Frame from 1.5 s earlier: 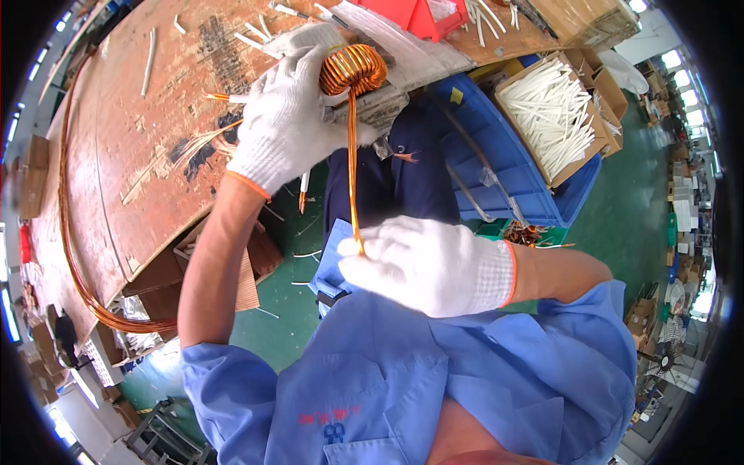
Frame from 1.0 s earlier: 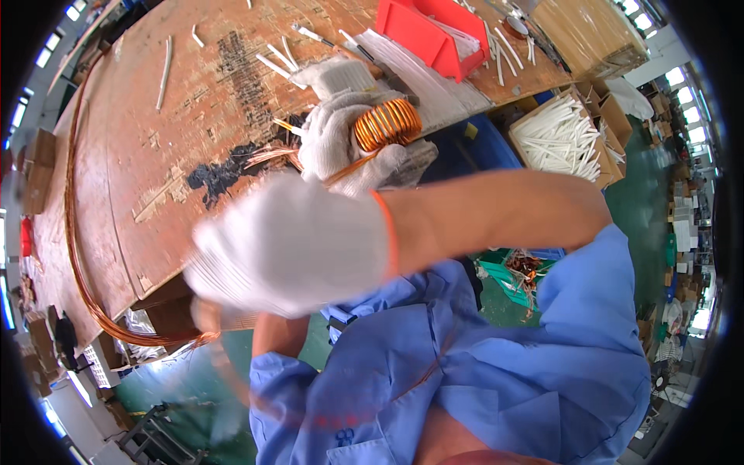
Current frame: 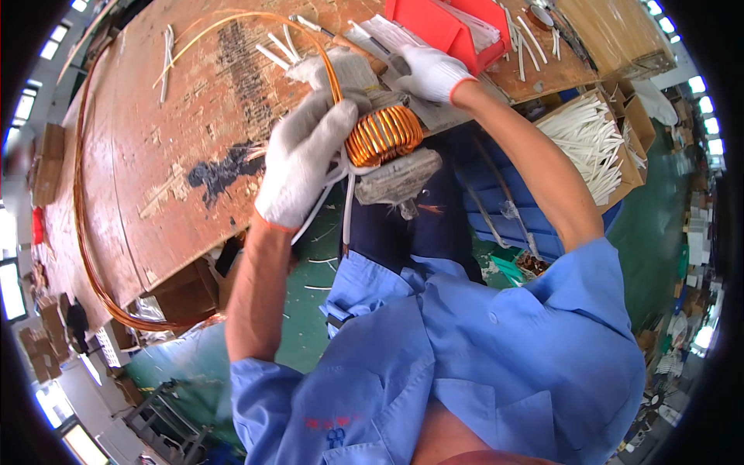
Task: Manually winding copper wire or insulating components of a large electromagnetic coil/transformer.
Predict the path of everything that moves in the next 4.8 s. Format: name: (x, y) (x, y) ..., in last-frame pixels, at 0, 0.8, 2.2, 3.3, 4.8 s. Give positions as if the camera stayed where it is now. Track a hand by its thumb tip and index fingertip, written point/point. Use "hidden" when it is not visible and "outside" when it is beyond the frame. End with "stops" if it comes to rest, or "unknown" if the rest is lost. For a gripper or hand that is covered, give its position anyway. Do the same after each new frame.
copper winding wire strand: (285, 21) (350, 35) (485, 288) (465, 173) (376, 74)
dark hook tool with white tip: (389, 53) (423, 166) (490, 381) (510, 313) (408, 254)
left hand: (351, 105)/(366, 108) (368, 49)/(373, 60) (466, 209)/(483, 164) outside/(354, 13) outside/(425, 5)
right hand: (399, 79)/(405, 58) (453, 220)/(444, 175) (510, 397)/(496, 381) (516, 339)/(507, 308) (435, 292)/(409, 258)

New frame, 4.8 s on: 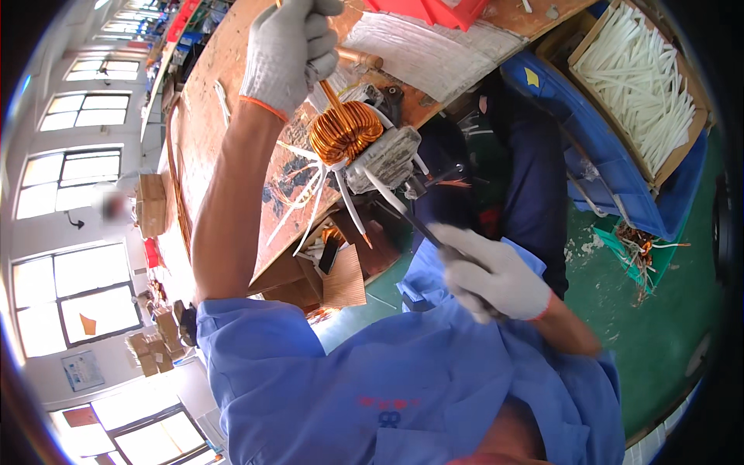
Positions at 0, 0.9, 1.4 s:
copper winding wire strand: (323, 84) (317, 46) (305, 30)
dark hook tool with white tip: (428, 235) (399, 245) (363, 180)
left hand: outside/(330, 4) (301, 37)/(322, 49) (300, 39)/(318, 52)
right hand: (458, 273)/(437, 239) (418, 282)/(396, 248) (366, 194)/(359, 217)

